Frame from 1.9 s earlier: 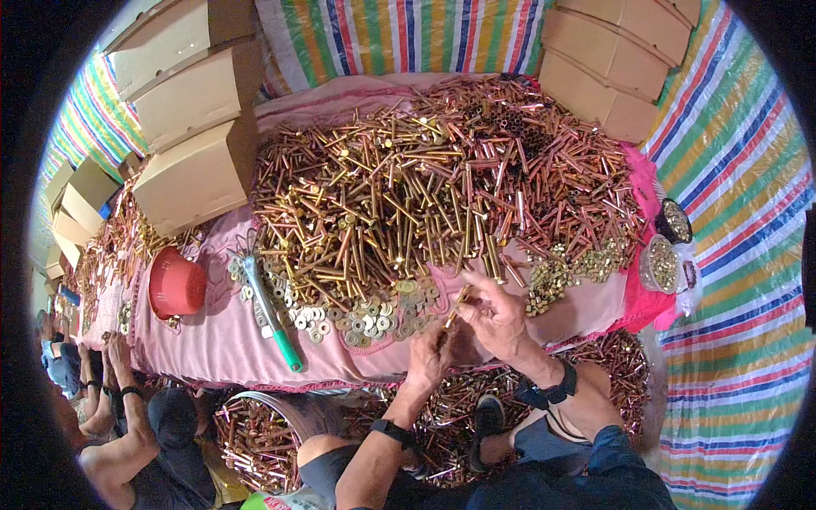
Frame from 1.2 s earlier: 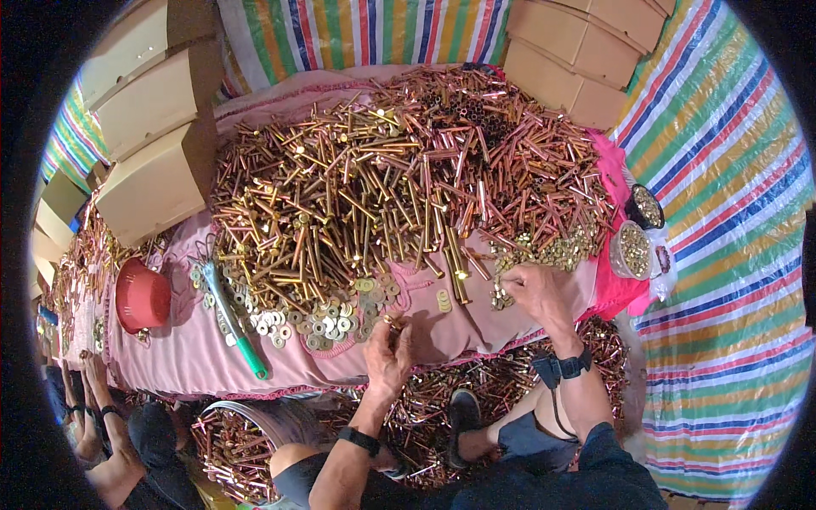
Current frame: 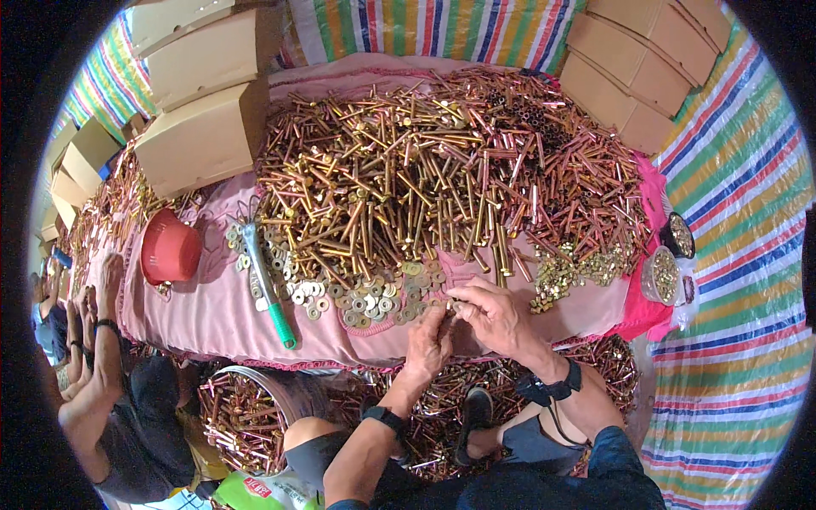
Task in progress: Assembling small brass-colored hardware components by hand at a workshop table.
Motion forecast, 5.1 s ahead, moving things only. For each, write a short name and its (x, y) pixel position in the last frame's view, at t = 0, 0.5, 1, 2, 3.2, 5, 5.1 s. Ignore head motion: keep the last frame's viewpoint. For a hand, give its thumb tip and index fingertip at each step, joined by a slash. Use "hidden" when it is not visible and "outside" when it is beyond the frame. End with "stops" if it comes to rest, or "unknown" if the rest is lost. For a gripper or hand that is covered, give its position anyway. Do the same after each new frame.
brass bolt: hidden hidden (480, 259) (480, 255) (447, 311) (445, 319) (443, 319)
left hand: (449, 323)/(452, 306) (453, 322)/(455, 306) (444, 331)/(450, 307) (476, 349)/(467, 342) (455, 318)/(446, 322) (453, 323)/(452, 313) (454, 322)/(452, 306)
right hand: (461, 305)/(453, 289) (459, 307)/(450, 292) (447, 315)/(455, 298) (479, 262)/(484, 256) (487, 287)/(492, 285) (453, 318)/(445, 285) (454, 320)/(445, 298)

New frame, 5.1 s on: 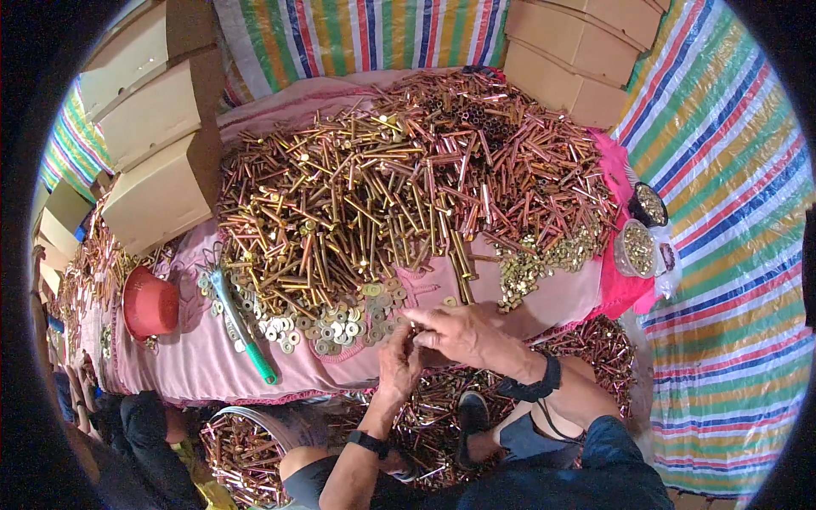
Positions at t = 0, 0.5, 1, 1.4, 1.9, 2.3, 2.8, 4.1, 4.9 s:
small brass nut: hidden hidden (488, 289) (484, 287) (426, 316) (423, 315) (426, 316) (427, 324) (425, 325)
right hand: (420, 335)/(408, 315) (500, 311)/(512, 309) (494, 291)/(496, 285) (485, 288)/(488, 283) (431, 316)/(424, 304) (427, 317)/(417, 306) (426, 322)/(422, 309) (433, 329)/(429, 316) (426, 329)/(429, 320)

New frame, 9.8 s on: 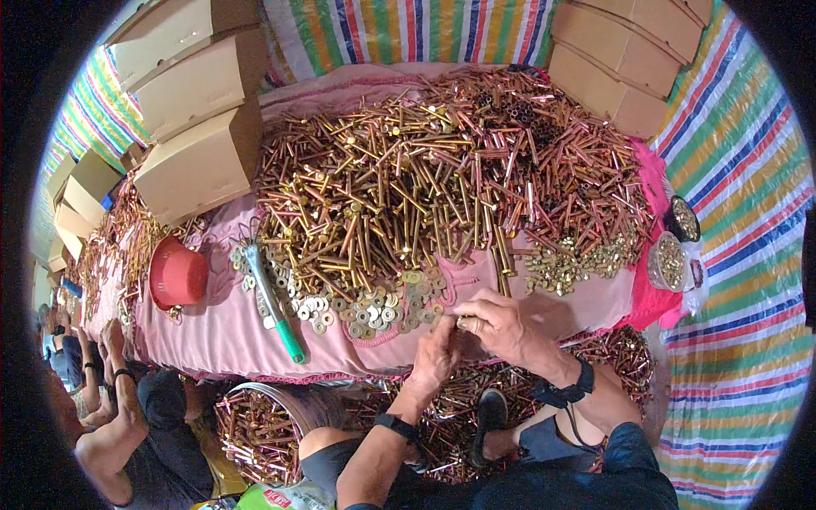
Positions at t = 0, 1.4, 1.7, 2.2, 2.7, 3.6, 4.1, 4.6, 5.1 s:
brass bolt: (501, 274) (499, 283) (454, 309) (455, 318) (452, 315) (460, 322) stops
copper-colored sleeve: hidden hidden hidden hidden hidden hidden (520, 252) (512, 266) (483, 303)
flat brass washer: hidden (494, 306) (494, 306) (494, 306) (490, 316) (475, 306) (466, 312) hidden hidden
left hand: (455, 339)/(456, 324) (468, 331)/(464, 330) (459, 321)/(464, 323) (462, 323)/(459, 324) (458, 319)/(453, 323) (463, 329)/(460, 323) (467, 324)/(464, 314) stops
right hand: (455, 327)/(463, 306) (498, 299)/(509, 313) (468, 338)/(473, 332) (491, 306)/(494, 302) (485, 322)/(493, 317) (464, 306)/(470, 307) (529, 256)/(528, 245) (522, 265)/(524, 262) (481, 298)/(486, 291)

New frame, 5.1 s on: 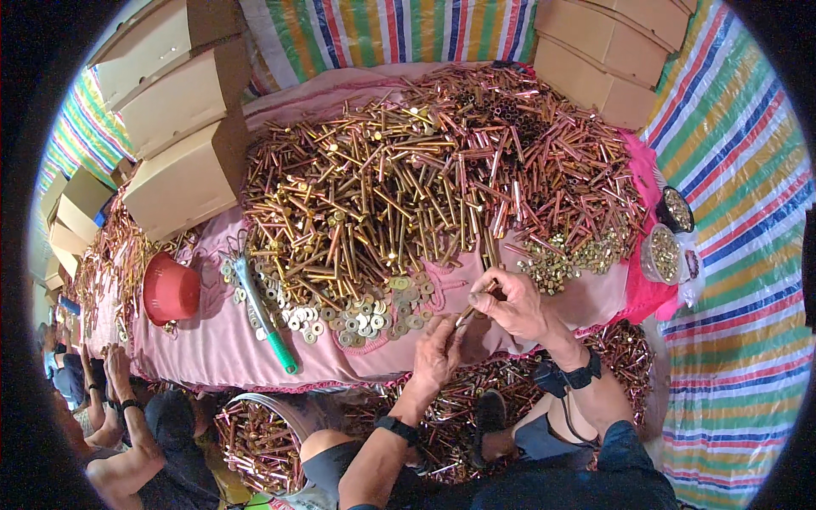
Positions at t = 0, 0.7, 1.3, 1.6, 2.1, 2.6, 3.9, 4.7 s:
brass bolt: (456, 328) (439, 337) (440, 328) (445, 326) (450, 325) (451, 324) (447, 332) hidden
copper-colored sleeve: (473, 306) (443, 332) (440, 323) (446, 322) hidden hidden hidden hidden
small brass nut: hidden hidden hidden (502, 271) (452, 315) (454, 316) hidden hidden
left hand: (461, 329)/(461, 316) (448, 337)/(441, 317) (450, 325)/(449, 324) (457, 326)/(453, 323) (457, 327)/(453, 321) (458, 326)/(453, 323) (458, 333)/(453, 328) (471, 349)/(475, 345)
right hand: (470, 302)/(475, 294) (441, 346)/(442, 324) (505, 273)/(502, 262) (501, 272)/(501, 259) (459, 315)/(453, 305) (462, 318)/(449, 308) (449, 326)/(456, 312) (492, 262)/(505, 267)

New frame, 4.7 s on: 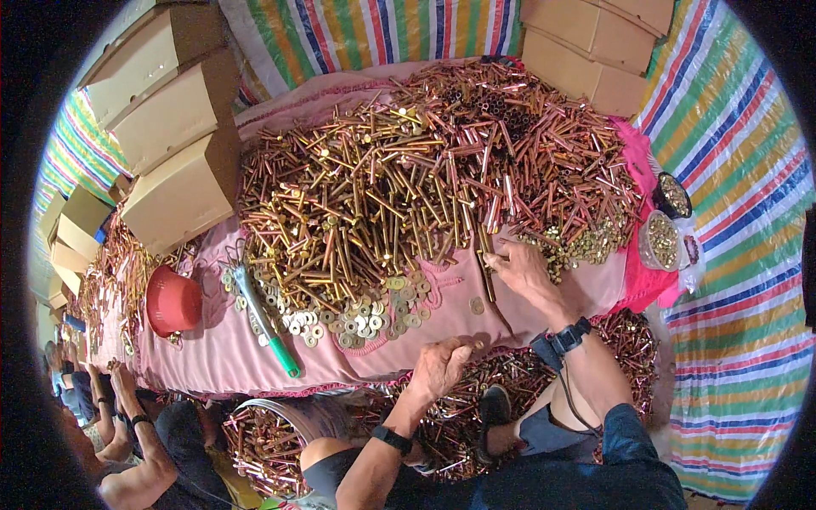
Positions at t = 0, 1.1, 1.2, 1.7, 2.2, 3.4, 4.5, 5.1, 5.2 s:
brass bolt: (488, 250) (441, 318) (441, 318) (455, 321) (452, 321) stops
copper-colored sleeve: hidden hidden hidden hidden (510, 246) (462, 286) (444, 314) stops
flat brass washer: (477, 307) (479, 304) (478, 305) (458, 312) (455, 319) hidden hidden hidden hidden
left hand: (470, 345)/(474, 341) (448, 318)/(452, 313) (448, 316)/(452, 315) (460, 323)/(457, 320) (462, 323)/(451, 300) (459, 324)/(458, 314) stops
right hand: (488, 257)/(502, 261) (480, 314)/(485, 306) (485, 309)/(490, 302) (455, 306)/(464, 314) (514, 249)/(515, 243) (461, 297)/(462, 251) (509, 282)/(509, 282) (513, 287)/(512, 283) (504, 284)/(503, 278)

